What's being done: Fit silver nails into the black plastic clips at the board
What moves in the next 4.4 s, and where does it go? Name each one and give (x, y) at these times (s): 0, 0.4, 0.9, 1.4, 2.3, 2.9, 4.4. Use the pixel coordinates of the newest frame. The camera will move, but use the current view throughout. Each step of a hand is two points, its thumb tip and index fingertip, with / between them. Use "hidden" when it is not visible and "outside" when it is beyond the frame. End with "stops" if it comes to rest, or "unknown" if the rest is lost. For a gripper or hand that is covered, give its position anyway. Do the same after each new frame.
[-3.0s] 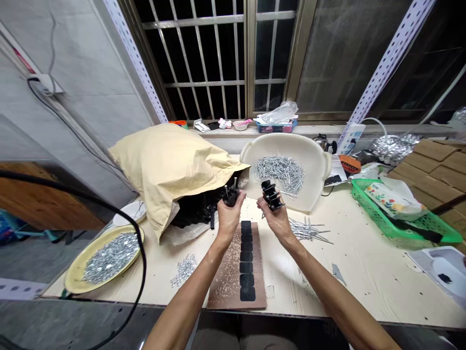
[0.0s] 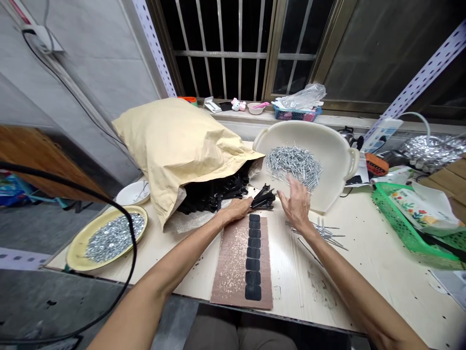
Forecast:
black plastic clip with silver nail: hidden hidden (259, 211) (246, 229) (240, 247) (249, 249) (255, 249)
left hand: (256, 211)/(253, 207) (243, 212)/(247, 205) (200, 257)/(204, 256) (197, 254)/(201, 249) (206, 239)/(210, 240) (218, 239)/(219, 234) (224, 238)/(225, 235)
right hand: (274, 192)/(277, 184) (256, 207)/(251, 200) (264, 207)/(261, 199) (245, 237)/(241, 232) (224, 247)/(215, 241) (231, 244)/(228, 241) (234, 242)/(234, 243)

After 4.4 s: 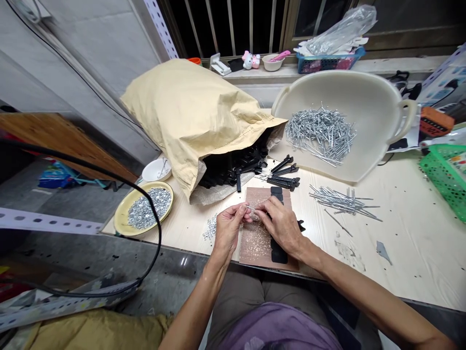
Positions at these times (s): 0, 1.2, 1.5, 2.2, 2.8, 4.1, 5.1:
black plastic clip with silver nail: (280, 218) (298, 221) (308, 210) (307, 209) (308, 223) (332, 224) (341, 235)
left hand: (248, 207)/(248, 204) (261, 204)/(266, 205) (256, 204)/(258, 199) (259, 210)/(257, 201) (256, 210)/(252, 200) (256, 210)/(254, 200) (227, 223)/(228, 224)
right hand: (258, 211)/(257, 212) (277, 211)/(274, 214) (288, 204)/(285, 205) (291, 207)/(287, 210) (288, 217)/(283, 223) (310, 215)/(308, 215) (275, 189)/(267, 182)

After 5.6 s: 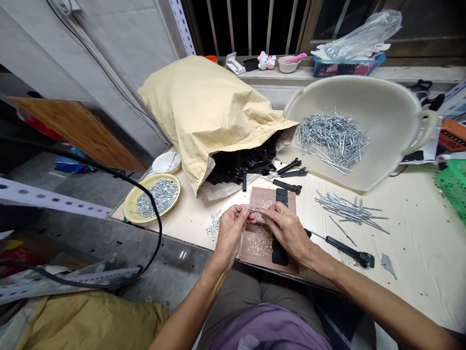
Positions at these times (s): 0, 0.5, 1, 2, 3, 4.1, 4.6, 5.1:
black plastic clip with silver nail: (285, 223) (295, 227) (301, 229) (304, 228) (318, 230) (317, 231) (312, 232) (317, 234)
left hand: (252, 208)/(252, 210) (258, 211)/(256, 210) (266, 213)/(264, 212) (273, 217)/(271, 217) (270, 213)/(270, 212) (276, 214)/(273, 214) (276, 210)/(272, 212) (278, 212)/(274, 210)
right hand: (265, 218)/(255, 211) (273, 219)/(267, 216) (278, 220)/(274, 219) (283, 219)/(277, 219) (283, 220)/(279, 220) (284, 220)/(280, 220) (284, 219)/(275, 214) (286, 220)/(281, 217)

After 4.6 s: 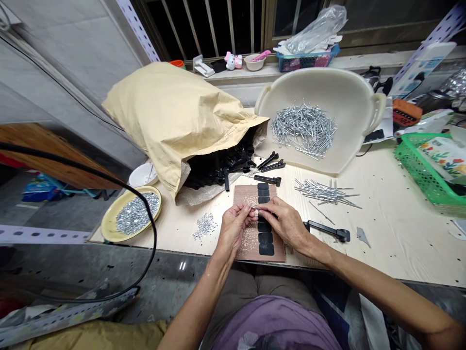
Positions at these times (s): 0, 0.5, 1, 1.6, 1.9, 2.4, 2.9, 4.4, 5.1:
black plastic clip with silver nail: (288, 220) (293, 221) (289, 220) (283, 217) (282, 211) (293, 197) (293, 196) (330, 216) (330, 216)
black plastic clip with silver nail: (267, 180) (267, 180) (267, 180) (267, 180) (267, 180) (267, 180) (267, 180) (267, 180) (283, 177)
left hand: (254, 205)/(252, 208) (256, 207)/(254, 205) (256, 207)/(255, 206) (258, 209)/(255, 208) (248, 201)/(256, 203) (243, 207)/(247, 202) (240, 206)/(240, 199) unknown
right hand: (263, 213)/(255, 209) (265, 213)/(262, 211) (265, 213)/(260, 212) (264, 211)/(264, 218) (268, 209)/(268, 213) (272, 196)/(271, 198) (273, 208)/(270, 211) (266, 182)/(268, 185) (265, 178)/(265, 180)

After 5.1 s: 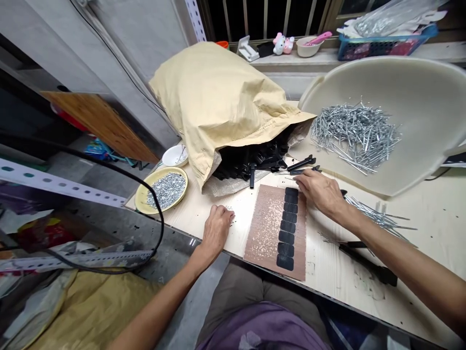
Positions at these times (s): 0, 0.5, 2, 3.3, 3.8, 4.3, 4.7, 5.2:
black plastic clip with silver nail: (319, 186) (315, 222) (294, 231) (306, 238) (307, 235) (332, 206) (328, 231) (332, 210)
left hand: (233, 216)/(235, 216) (230, 215)/(231, 218) (261, 215)/(258, 212) (272, 222)/(270, 221) (278, 218)/(275, 216) (274, 220)/(271, 207) (266, 216)/(262, 203) (264, 214)/(262, 202)
right hand: (299, 182)/(296, 184) (298, 215)/(287, 205) (273, 223)/(267, 216) (281, 227)/(279, 231) (286, 222)/(284, 231) (304, 211)/(300, 213) (305, 217)/(300, 224) (302, 206)/(301, 208)

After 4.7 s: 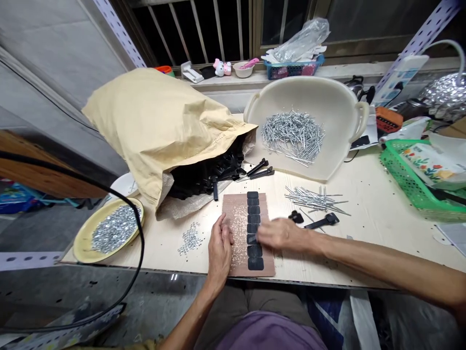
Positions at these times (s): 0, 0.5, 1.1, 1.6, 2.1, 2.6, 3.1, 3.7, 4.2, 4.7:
black plastic clip with silver nail: (284, 224) (286, 204) (283, 216) (313, 231) stops
black plastic clip with silver nail: hidden hidden hidden hidden (256, 174) (261, 178) (260, 224) (265, 224) (265, 224) (269, 224)
left hand: (229, 226)/(226, 214) (228, 225)/(226, 213) (227, 225)/(225, 214) (227, 226)/(226, 214) (191, 235)/(194, 228) (199, 225)/(202, 227) (223, 214)/(224, 215) (232, 215)/(232, 210) (233, 214)/(234, 210) (236, 216)/(238, 214)
right hand: (263, 217)/(262, 224) (261, 207)/(263, 209) (260, 213)/(261, 218) (281, 228)/(282, 229) (246, 181)/(248, 179) (251, 183)/(249, 183) (239, 222)/(229, 216) (246, 221)/(243, 220) (246, 219)/(244, 219) (247, 218)/(247, 222)

